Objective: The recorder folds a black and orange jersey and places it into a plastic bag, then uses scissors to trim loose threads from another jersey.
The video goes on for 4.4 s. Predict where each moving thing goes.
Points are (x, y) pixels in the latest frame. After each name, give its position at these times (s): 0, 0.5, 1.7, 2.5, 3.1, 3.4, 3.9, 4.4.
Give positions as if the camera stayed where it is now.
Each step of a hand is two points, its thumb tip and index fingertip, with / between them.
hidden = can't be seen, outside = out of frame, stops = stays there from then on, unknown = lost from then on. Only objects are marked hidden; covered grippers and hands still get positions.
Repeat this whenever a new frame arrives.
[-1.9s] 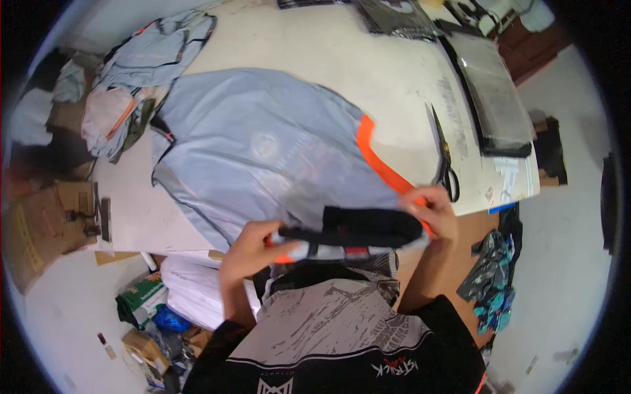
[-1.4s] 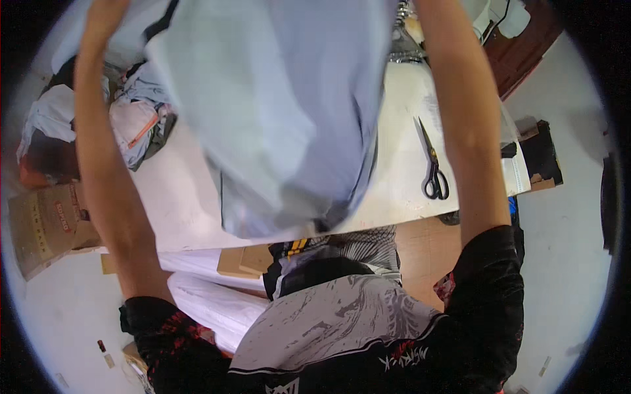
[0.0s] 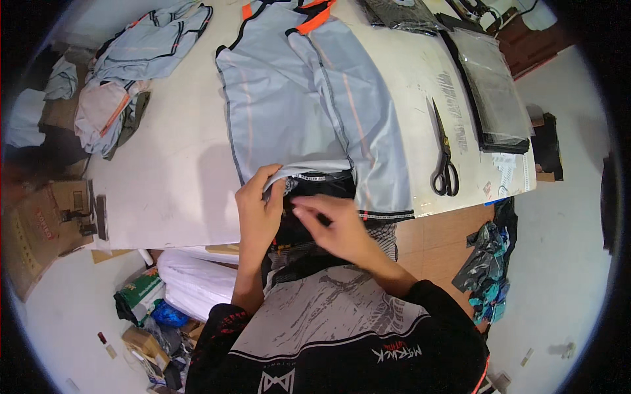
black and orange jersey with pale blue inside: (311, 113) (316, 112) (299, 125) (293, 126) (287, 114) (292, 119) (289, 113) (291, 113)
black tailor's scissors: (444, 152) (444, 152) (445, 147) (337, 98) (327, 94) (325, 92) (313, 97) (313, 95)
left hand: (281, 182)/(281, 173) (310, 221)/(307, 210) (312, 214)/(319, 197) (299, 258)/(318, 252) (291, 72)/(286, 63) (301, 70)/(299, 67) (293, 66)/(295, 69) (292, 67)/(295, 70)
right hand: (303, 206)/(303, 195) (287, 199)/(280, 179) (443, 180)/(451, 166) (359, 140)/(366, 150) (349, 127)/(350, 146) (346, 128)/(349, 147) (336, 133)/(335, 150) (330, 129)/(335, 145)

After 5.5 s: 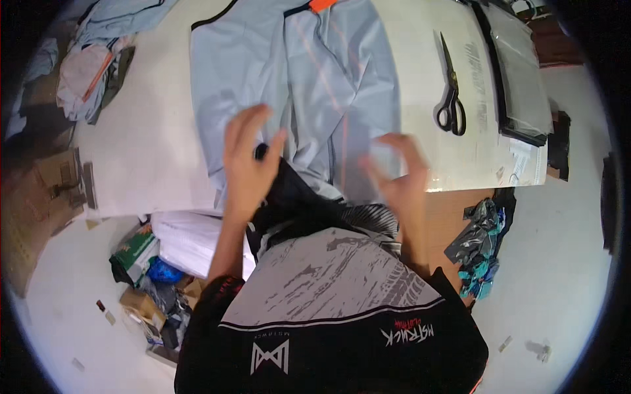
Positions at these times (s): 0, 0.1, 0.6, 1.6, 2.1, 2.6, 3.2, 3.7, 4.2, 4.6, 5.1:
black and orange jersey with pale blue inside: (296, 98) (291, 105) (294, 101) (303, 126) (311, 160) (315, 109) (311, 76) (323, 23) hidden hidden (285, 64)
left hand: (280, 133)/(269, 113) (306, 182)/(294, 162) (313, 186)/(301, 168) outside (224, 110)/(181, 65) (300, 118)/(305, 105) outside unknown
right hand: (365, 163)/(382, 140) (331, 190)/(333, 173) (311, 240)/(288, 218) (338, 189)/(341, 163) (384, 197)/(398, 172) (346, 107)/(337, 101) outside unknown

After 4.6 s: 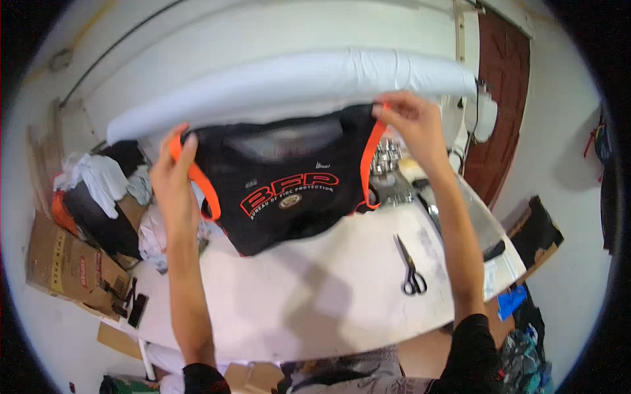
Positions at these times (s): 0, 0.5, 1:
black and orange jersey with pale blue inside: (286, 187) (310, 276) (311, 288)
left hand: (188, 134)/(188, 128) (269, 306)/(263, 309) (348, 322)/(342, 307)
right hand: (374, 111)/(375, 104) (355, 297)/(355, 292) (357, 321)/(359, 313)

